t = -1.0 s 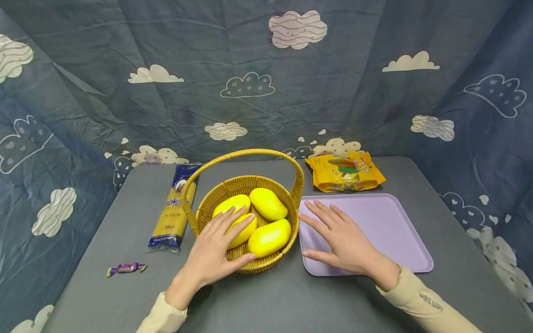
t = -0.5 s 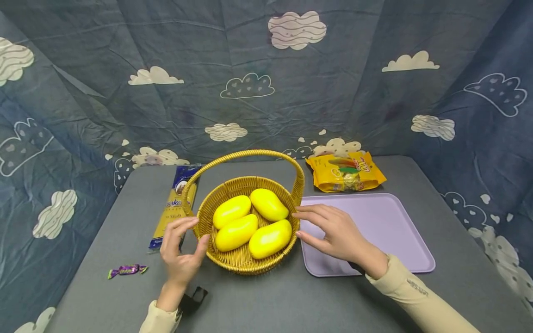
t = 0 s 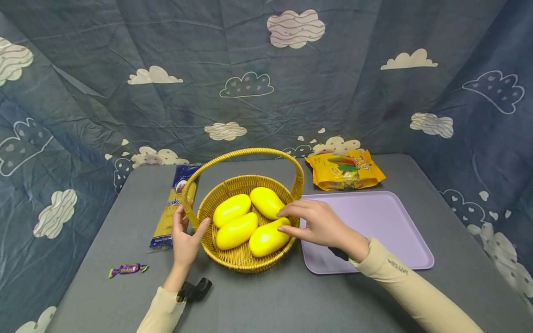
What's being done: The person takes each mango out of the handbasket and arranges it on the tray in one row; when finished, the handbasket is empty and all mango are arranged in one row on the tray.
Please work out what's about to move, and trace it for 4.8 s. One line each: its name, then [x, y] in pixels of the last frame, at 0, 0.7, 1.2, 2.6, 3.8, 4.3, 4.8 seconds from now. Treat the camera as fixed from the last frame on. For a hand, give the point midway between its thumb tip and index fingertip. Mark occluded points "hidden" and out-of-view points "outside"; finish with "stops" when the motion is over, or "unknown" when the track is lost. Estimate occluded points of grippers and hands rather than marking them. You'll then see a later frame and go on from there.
yellow mango: [270, 238] [270, 238] [268, 239] [270, 238] [257, 218] [259, 210] [261, 208]
left hand: [206, 210] [214, 214] [214, 211] [213, 210] [214, 213] stops
right hand: [286, 223] [273, 227] [269, 232] [269, 239] [260, 214] [263, 205] [272, 204]

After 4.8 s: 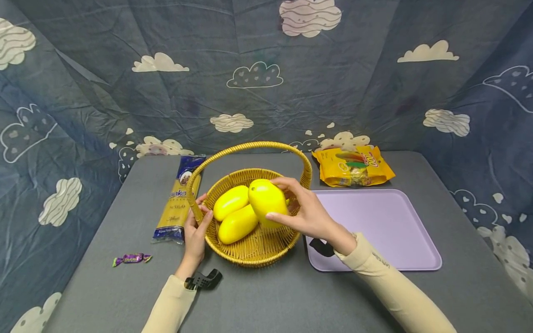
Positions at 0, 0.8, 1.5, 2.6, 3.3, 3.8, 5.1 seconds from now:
yellow mango: [267, 203] [319, 199] [334, 199] [323, 215] stops
right hand: [278, 199] [330, 195] [346, 192] [331, 201] [332, 205] [334, 206] [337, 201]

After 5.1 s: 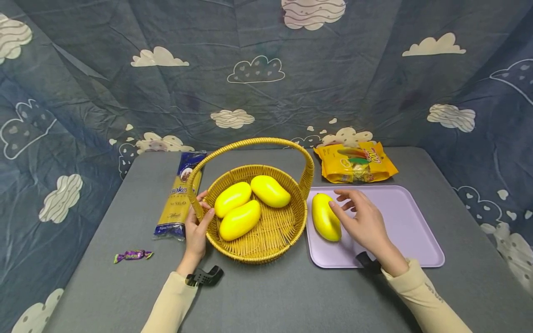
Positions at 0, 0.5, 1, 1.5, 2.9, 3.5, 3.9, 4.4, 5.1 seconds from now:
yellow mango: [240, 220] [240, 220] [240, 220] [240, 220] [242, 222] [248, 223] [252, 224] [253, 222] [254, 213]
right hand: [340, 198] [308, 206] [277, 204] [253, 208] [244, 219] [251, 219] [254, 221] [255, 220] [258, 206]

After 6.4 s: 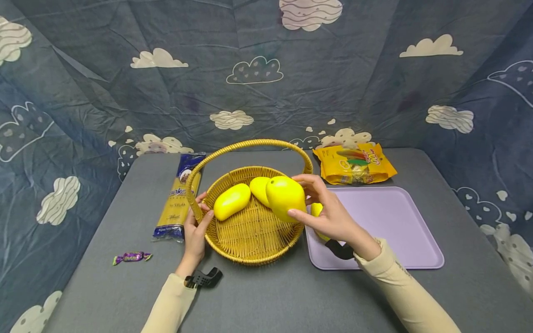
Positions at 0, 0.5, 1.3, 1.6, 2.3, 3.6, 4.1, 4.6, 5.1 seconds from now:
yellow mango: [286, 199] [321, 196] [358, 191] [358, 198] [356, 210] [354, 217] stops
right hand: [299, 196] [336, 192] [371, 184] [371, 189] [367, 200] [365, 206] [367, 203] [369, 200] [354, 193]

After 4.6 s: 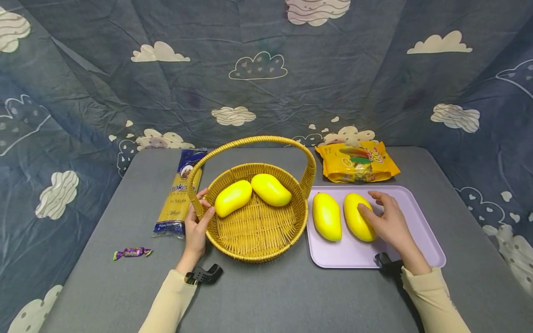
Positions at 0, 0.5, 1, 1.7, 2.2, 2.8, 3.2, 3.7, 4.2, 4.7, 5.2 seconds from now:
yellow mango: [272, 190] [272, 190] [272, 190] [272, 190] [272, 190] [270, 189] [270, 193] [269, 196] [268, 204] [266, 210] [262, 211]
right hand: [371, 198] [357, 191] [314, 199] [270, 197] [268, 185] [270, 185] [270, 186] [268, 189] [268, 197] [265, 203] [260, 203]

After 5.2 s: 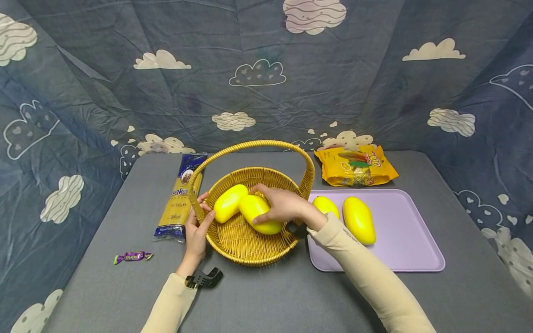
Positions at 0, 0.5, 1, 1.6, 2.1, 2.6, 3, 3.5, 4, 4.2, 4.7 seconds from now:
yellow mango: [261, 215] [257, 210] [264, 205] [293, 195] [334, 188] [375, 186] [392, 190] [393, 202] [388, 212] [387, 214] [384, 218]
right hand: [260, 206] [258, 203] [270, 200] [307, 194] [348, 186] [388, 183] [404, 185] [404, 194] [397, 199] [396, 202] [392, 206]

